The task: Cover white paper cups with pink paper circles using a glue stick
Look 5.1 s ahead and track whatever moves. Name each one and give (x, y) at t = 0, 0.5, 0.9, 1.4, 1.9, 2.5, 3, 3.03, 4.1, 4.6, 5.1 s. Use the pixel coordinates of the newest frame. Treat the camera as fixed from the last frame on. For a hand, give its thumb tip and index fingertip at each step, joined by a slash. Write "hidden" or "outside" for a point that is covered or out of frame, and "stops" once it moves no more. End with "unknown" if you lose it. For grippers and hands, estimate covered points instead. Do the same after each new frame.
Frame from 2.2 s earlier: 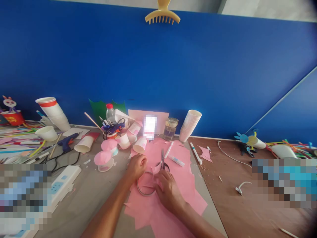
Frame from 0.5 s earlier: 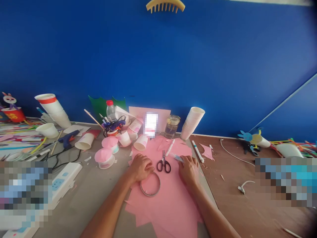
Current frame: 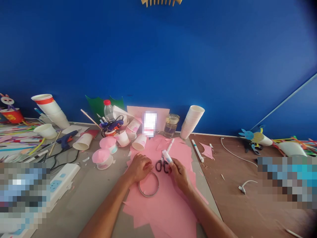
metal ring: (148, 184) (148, 184) (148, 184) (145, 172) (146, 167) (148, 170) (148, 168) (147, 168) (149, 172) (149, 176) (148, 175)
white glue stick: (167, 157) (182, 155) (179, 159) (174, 150) stops
large pink paper sheet: (166, 200) (166, 200) (166, 200) (166, 200) (165, 200) (168, 196) (170, 193) (170, 193) (175, 184) stops
black-handled scissors: (162, 164) (162, 164) (162, 164) (162, 164) (162, 164) (163, 159) stops
left hand: (152, 165)/(151, 167) (153, 166)/(152, 167) (152, 172)/(154, 171) (146, 160)/(147, 164) (143, 156)/(145, 158) (146, 159)/(148, 161) (145, 158)/(147, 160) (144, 158)/(146, 159) (146, 160)/(149, 162) (147, 164)/(149, 168) (145, 164)/(146, 166)
right hand: (172, 161)/(167, 162) (182, 157)/(182, 154) (180, 160)/(182, 152) (162, 176)/(159, 166) (146, 219)/(144, 190) (160, 215)/(152, 186) (167, 182)/(163, 184) (166, 180)/(163, 183) (162, 188)/(154, 177) (168, 184)/(157, 175) (167, 185)/(157, 172)

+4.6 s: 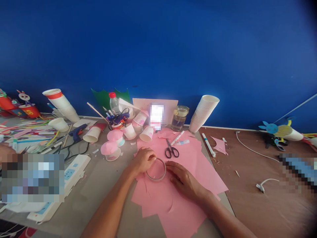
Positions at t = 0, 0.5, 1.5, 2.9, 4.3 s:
left hand: (154, 157)/(156, 161) (152, 156)/(153, 159) (147, 152)/(150, 154) (145, 154)/(146, 154) (145, 154)/(147, 154)
right hand: (175, 178)/(165, 168) (175, 178)/(165, 165) (171, 177)/(161, 171) (165, 176)/(158, 179) (164, 176)/(158, 181)

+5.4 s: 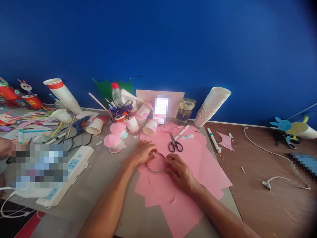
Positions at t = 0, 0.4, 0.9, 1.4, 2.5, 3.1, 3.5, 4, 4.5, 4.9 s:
white glue stick: (188, 137) (188, 137) (188, 137) (188, 137) (188, 137) (188, 137) (183, 138) (181, 147) (180, 154) (182, 152)
left hand: (155, 156)/(157, 154) (156, 153)/(156, 153) (156, 153)/(156, 153) (156, 153)/(160, 150) (157, 175)/(162, 155) stops
right hand: (171, 167)/(163, 163) (168, 168)/(161, 167) (166, 168)/(161, 170) (165, 168)/(162, 171) (176, 160)/(170, 157) (190, 140)/(182, 135) (188, 138)/(182, 137) (183, 145)/(178, 145) (181, 153)/(180, 158) (182, 154)/(180, 150)

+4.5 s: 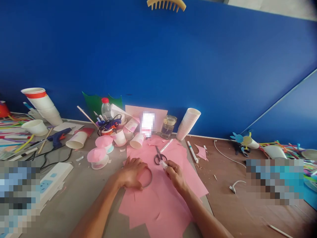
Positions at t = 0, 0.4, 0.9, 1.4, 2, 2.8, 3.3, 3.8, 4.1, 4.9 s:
white marker with teal band: (193, 152) (193, 152) (193, 152) (191, 151) (169, 150) (172, 151) (174, 152) (171, 156) stops
left hand: (144, 191)/(148, 168) (143, 191)/(148, 169) (143, 190)/(148, 169) (143, 190)/(148, 168) (142, 190)/(149, 168) (137, 167)/(141, 161) (143, 165)/(144, 167) (138, 160)/(142, 162) (137, 164)/(141, 161) (137, 164)/(141, 160)
right hand: (166, 166)/(165, 170) (167, 166)/(165, 162) (172, 159)/(174, 153) (190, 156)/(189, 154) (178, 152)/(177, 153) (177, 156)/(176, 153) (178, 158)/(176, 154) (146, 183)/(145, 166) (143, 187)/(142, 170) (143, 184)/(141, 172)

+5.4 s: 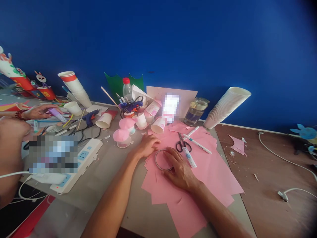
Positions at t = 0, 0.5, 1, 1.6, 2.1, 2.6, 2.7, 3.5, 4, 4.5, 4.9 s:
left hand: (157, 148)/(161, 144) (157, 148)/(161, 145) (157, 148)/(161, 144) (157, 148)/(161, 144) (157, 148)/(161, 145) (156, 148)/(161, 145) (157, 148)/(161, 144) (162, 150)/(164, 145) (161, 166)/(167, 151) (160, 155)/(165, 148) (160, 150)/(163, 147)

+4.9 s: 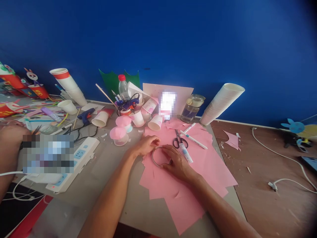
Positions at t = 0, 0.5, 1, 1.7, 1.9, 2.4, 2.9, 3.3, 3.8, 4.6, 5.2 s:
left hand: (157, 147)/(160, 143) (157, 147)/(160, 143) (157, 148)/(160, 144) (158, 148)/(160, 143) (158, 148)/(160, 144) (159, 148)/(161, 144) (160, 166)/(166, 147) (161, 171)/(169, 145) (160, 170)/(167, 143) stops
right hand: (163, 164)/(160, 150) (162, 164)/(159, 150) (162, 164)/(159, 151) (161, 164)/(159, 151) (162, 164)/(159, 151) (162, 164)/(160, 152) (161, 164)/(163, 157) (161, 163)/(165, 160) (160, 164)/(164, 160) (201, 140)/(198, 136) (201, 141)/(197, 138)

